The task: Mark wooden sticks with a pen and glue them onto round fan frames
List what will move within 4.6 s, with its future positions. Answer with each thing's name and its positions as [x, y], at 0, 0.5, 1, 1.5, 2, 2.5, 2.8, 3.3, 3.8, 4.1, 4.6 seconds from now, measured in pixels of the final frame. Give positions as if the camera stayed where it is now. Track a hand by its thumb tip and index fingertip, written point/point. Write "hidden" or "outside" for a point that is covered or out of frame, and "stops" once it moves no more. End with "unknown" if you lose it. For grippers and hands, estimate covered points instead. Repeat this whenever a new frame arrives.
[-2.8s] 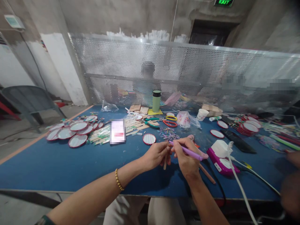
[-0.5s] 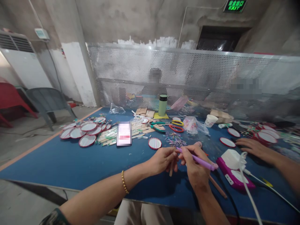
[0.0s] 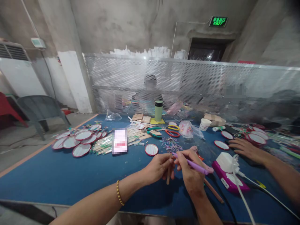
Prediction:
purple pen: [190, 163] [189, 163] [189, 163] [189, 162] [188, 163] [185, 165] [185, 163] [192, 169] stops
flat wooden stick: [169, 169] [168, 169] [168, 169] [168, 168] [169, 168] [171, 168] [171, 170] [173, 171] [172, 172] [173, 175] [172, 175]
left hand: [177, 158]/[175, 167] [177, 157]/[174, 166] [177, 157]/[174, 166] [177, 156]/[174, 166] [175, 155]/[173, 166] [176, 156]/[174, 168] [178, 158]/[175, 169] [179, 159]/[176, 170] [178, 159]/[177, 170] [181, 161]/[179, 172] [179, 160]/[177, 173]
right hand: [178, 154]/[176, 157] [177, 151]/[176, 157] [177, 151]/[176, 157] [177, 154]/[176, 157] [176, 158]/[175, 158] [243, 129]/[248, 137] [240, 141]/[244, 147] [234, 124]/[238, 130] [177, 157]/[176, 164] [180, 157]/[179, 165] [179, 157]/[178, 165]

